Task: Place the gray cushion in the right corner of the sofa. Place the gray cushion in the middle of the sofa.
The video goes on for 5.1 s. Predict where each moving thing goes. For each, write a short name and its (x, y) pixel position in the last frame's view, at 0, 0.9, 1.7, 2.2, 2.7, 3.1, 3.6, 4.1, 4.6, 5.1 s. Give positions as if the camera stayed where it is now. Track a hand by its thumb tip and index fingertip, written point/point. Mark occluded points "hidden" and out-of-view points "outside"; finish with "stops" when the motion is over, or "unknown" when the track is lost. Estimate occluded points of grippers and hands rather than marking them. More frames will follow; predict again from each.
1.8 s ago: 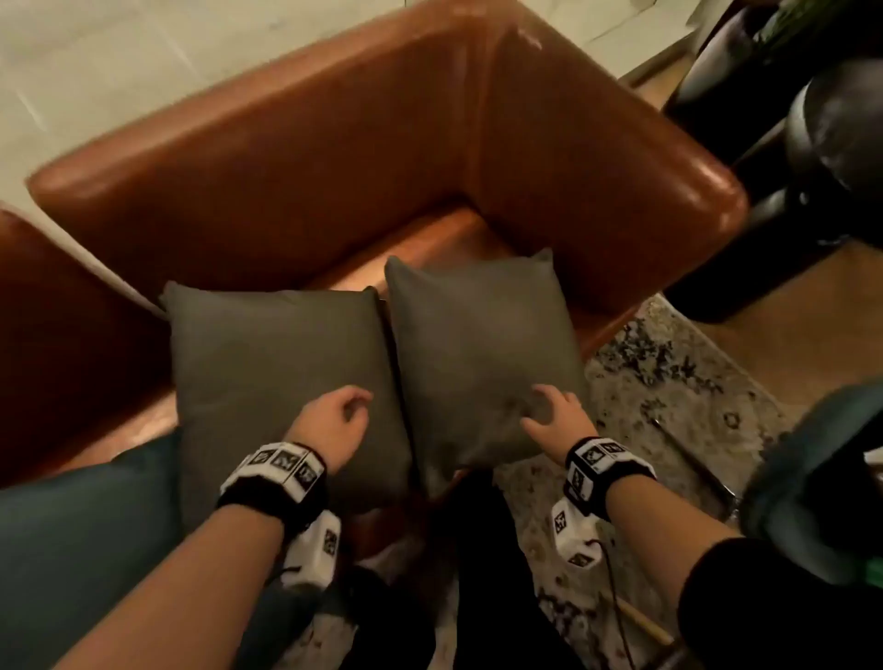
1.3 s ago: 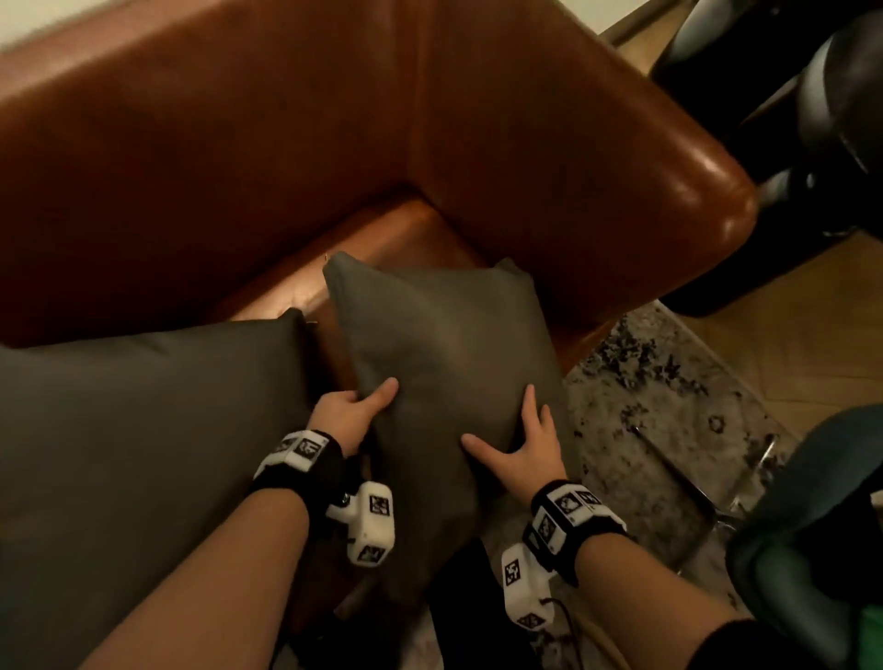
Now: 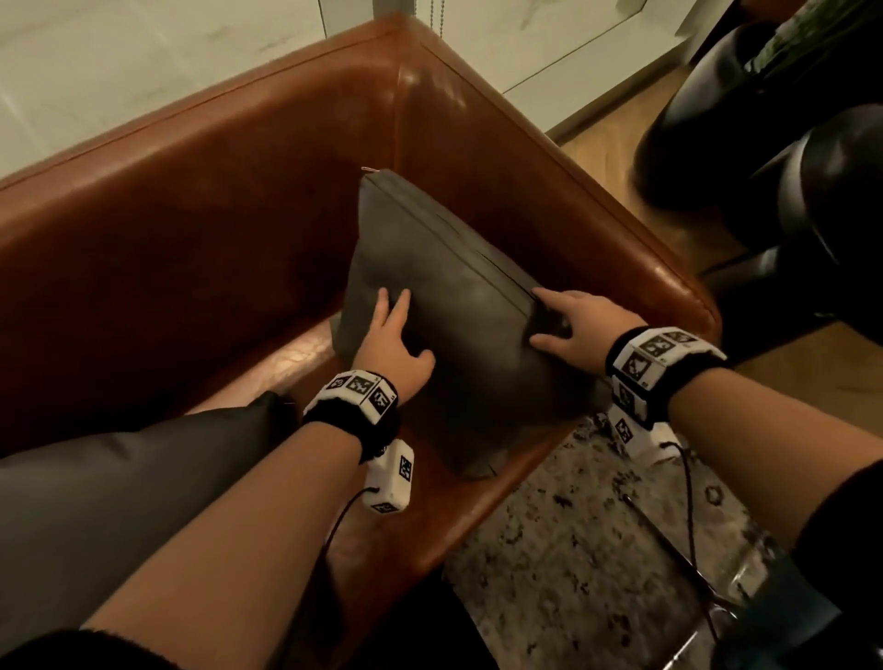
gray cushion: (458, 318) (383, 352) (383, 352) (383, 352) hidden hidden hidden hidden hidden hidden
gray cushion: (110, 518) (165, 552) (121, 406) (198, 357) (141, 372) stops
left hand: (430, 349)/(409, 288) (6, 643)/outside outside outside outside outside outside outside outside outside
right hand: (535, 339)/(537, 288) (204, 505)/(241, 497) (96, 348)/(136, 280) (152, 260)/(144, 215) outside outside outside outside outside outside

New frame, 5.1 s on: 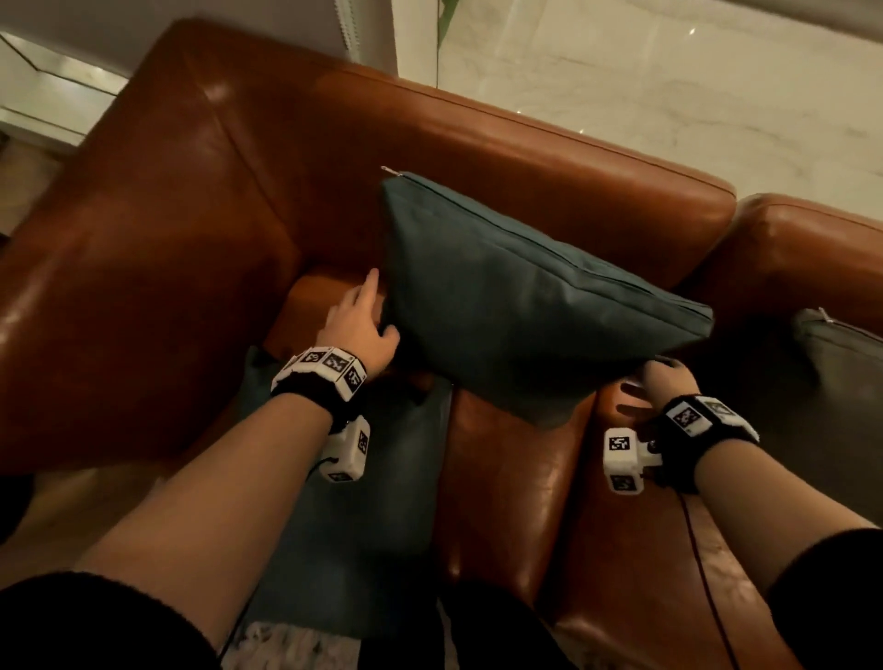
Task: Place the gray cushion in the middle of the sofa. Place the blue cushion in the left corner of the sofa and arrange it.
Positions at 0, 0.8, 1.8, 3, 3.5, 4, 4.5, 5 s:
blue cushion: (352, 511) (263, 468) (180, 379) (203, 374) (200, 364) (195, 372) (195, 374) (193, 383)
left hand: (393, 327)/(371, 269) (161, 449)/(163, 423) (33, 464)/outside (51, 413)/(39, 435) (76, 395)/(23, 371) (105, 418)/(38, 403) (111, 414)/(43, 401) (82, 403)/(39, 384)
right hand: (630, 366)/(631, 358) (260, 342)/(275, 348) (156, 340)/(118, 304) (140, 332)/(103, 308) (211, 272)/(196, 223) (196, 298)/(170, 252) (213, 319)/(190, 272) (132, 334)/(111, 294)

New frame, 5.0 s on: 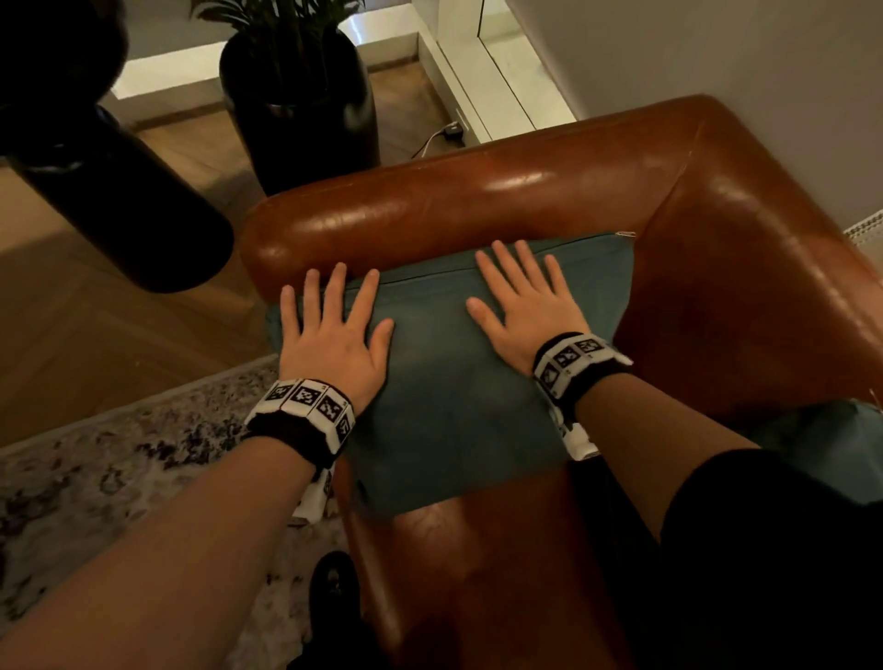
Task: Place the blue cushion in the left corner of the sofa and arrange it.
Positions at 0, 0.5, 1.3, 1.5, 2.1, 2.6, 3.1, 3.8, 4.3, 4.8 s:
blue cushion: (453, 373) (456, 376) (469, 356) (484, 367) (456, 363) (454, 376) stops
left hand: (388, 320)/(372, 274) (370, 297)/(362, 308) (427, 331)/(426, 285) (486, 347)/(480, 282) (452, 448)/(469, 395) (438, 344)/(425, 285) (330, 366)/(302, 341) (284, 339)/(285, 333) (277, 351)/(280, 347) (307, 377)/(305, 359)
right hand: (471, 302)/(479, 254) (432, 320)/(431, 267) (521, 376)/(548, 332) (597, 370)/(632, 333) (520, 348)/(532, 292) (457, 347)/(457, 292) (613, 304)/(601, 310) (613, 275)/(599, 273) (627, 259)/(646, 235) (601, 324)/(594, 314)

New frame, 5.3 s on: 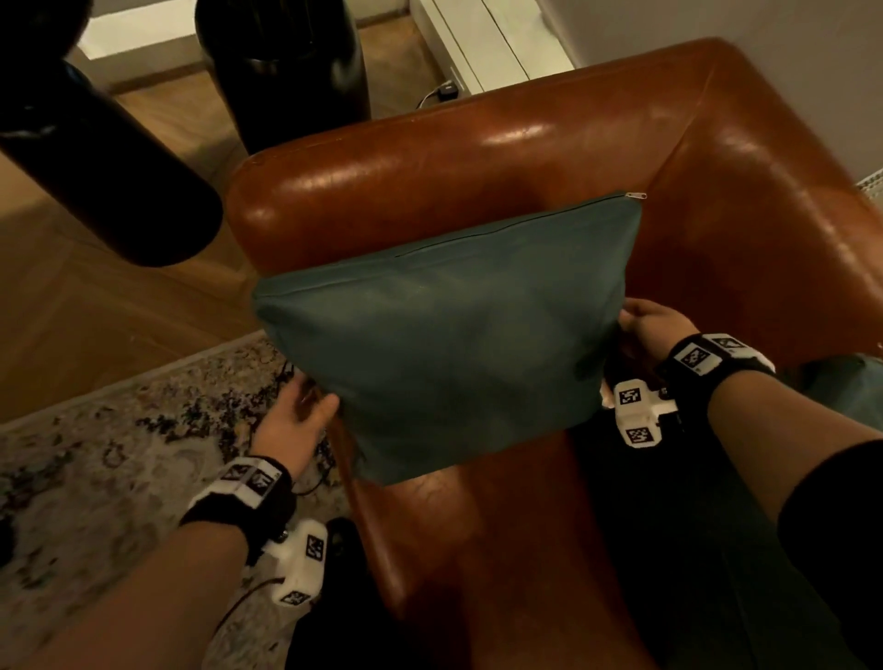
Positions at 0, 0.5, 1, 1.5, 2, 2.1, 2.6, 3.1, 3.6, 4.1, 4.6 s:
blue cushion: (458, 338) (458, 337) (458, 329) (456, 327) (457, 333) (458, 335) (456, 352) stops
left hand: (333, 388)/(311, 362) (338, 389)/(319, 394) (354, 397)/(341, 393) (369, 450)/(358, 438) (367, 448)/(346, 458) (383, 456)/(367, 482) (358, 288)/(343, 262) (378, 284)/(367, 256) (351, 278)/(341, 284) (345, 280)/(323, 285) (391, 267)/(379, 272)
right hand: (620, 312)/(608, 299) (617, 320)/(617, 315) (602, 345)/(618, 341) (591, 372)/(605, 363) (630, 345)/(637, 341) (661, 307)/(663, 298) (469, 282)/(465, 233) (414, 290)/(401, 254) (521, 233)/(530, 221) (569, 207)/(575, 205) (435, 275)/(429, 234)

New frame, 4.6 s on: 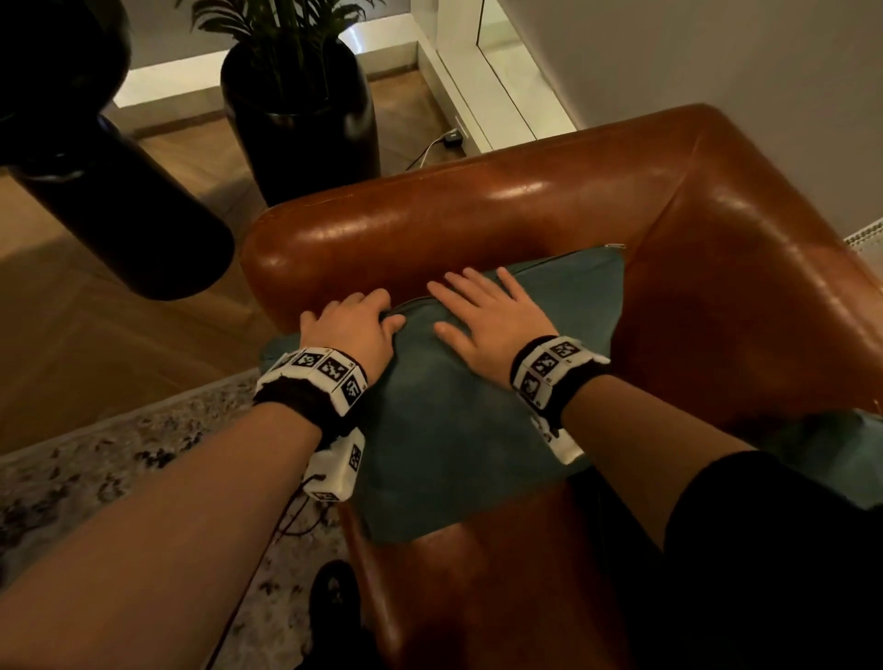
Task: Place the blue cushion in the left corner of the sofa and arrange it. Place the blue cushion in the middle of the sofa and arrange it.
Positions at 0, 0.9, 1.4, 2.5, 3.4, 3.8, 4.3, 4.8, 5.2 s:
blue cushion: (828, 449) (828, 449) (828, 449) (828, 449) outside outside outside outside outside
blue cushion: (462, 394) (455, 389) (455, 389) (489, 372) stops
left hand: (397, 314)/(385, 319) (403, 369)/(370, 308) (406, 388)/(387, 322) outside outside outside outside outside outside
right hand: (439, 323)/(434, 283) (482, 337)/(480, 285) (504, 352)/(510, 291) outside outside outside outside outside outside

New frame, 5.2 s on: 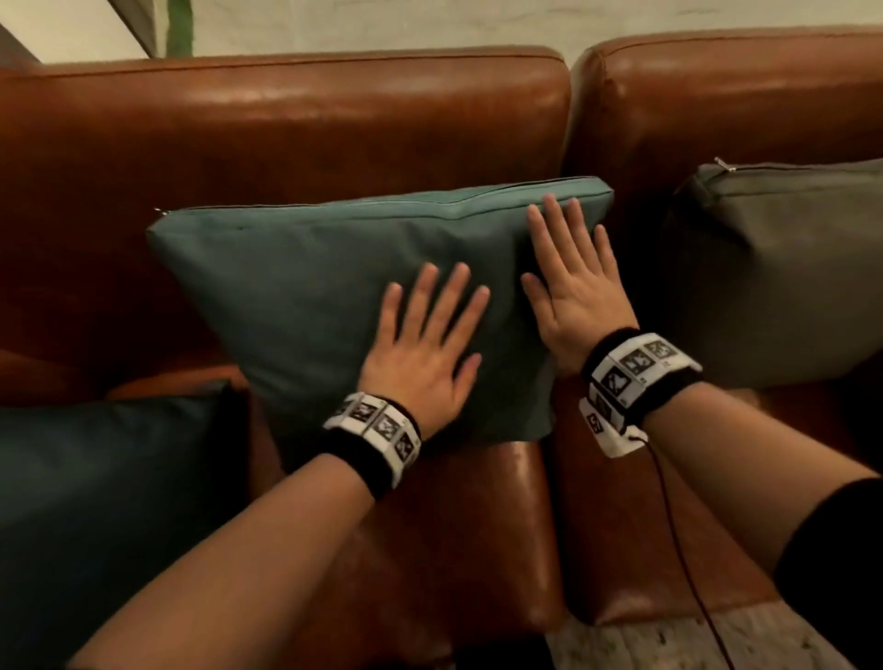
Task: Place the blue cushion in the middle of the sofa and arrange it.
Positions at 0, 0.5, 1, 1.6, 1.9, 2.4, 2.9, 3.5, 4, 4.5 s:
blue cushion: (393, 318) (398, 321) (403, 322) (403, 324) (397, 329) (402, 327) (411, 332) (411, 335) (395, 335) (395, 335)
left hand: (471, 354)/(472, 286) (379, 318)/(358, 252) (344, 290)/(316, 223) (268, 323)/(201, 280) (316, 389)/(271, 369) (298, 378)/(250, 352) (307, 209)/(295, 167) (334, 205)/(312, 222) (176, 238)/(166, 238) (152, 266)/(152, 276)
right hand: (526, 277)/(536, 210) (432, 336)/(434, 268) (543, 267)/(571, 206) (497, 276)/(507, 204) (448, 283)/(449, 218) (420, 313)/(405, 255) (437, 208)/(442, 175) (424, 214)/(436, 212) (589, 177)/(587, 158) (588, 212)/(598, 207)

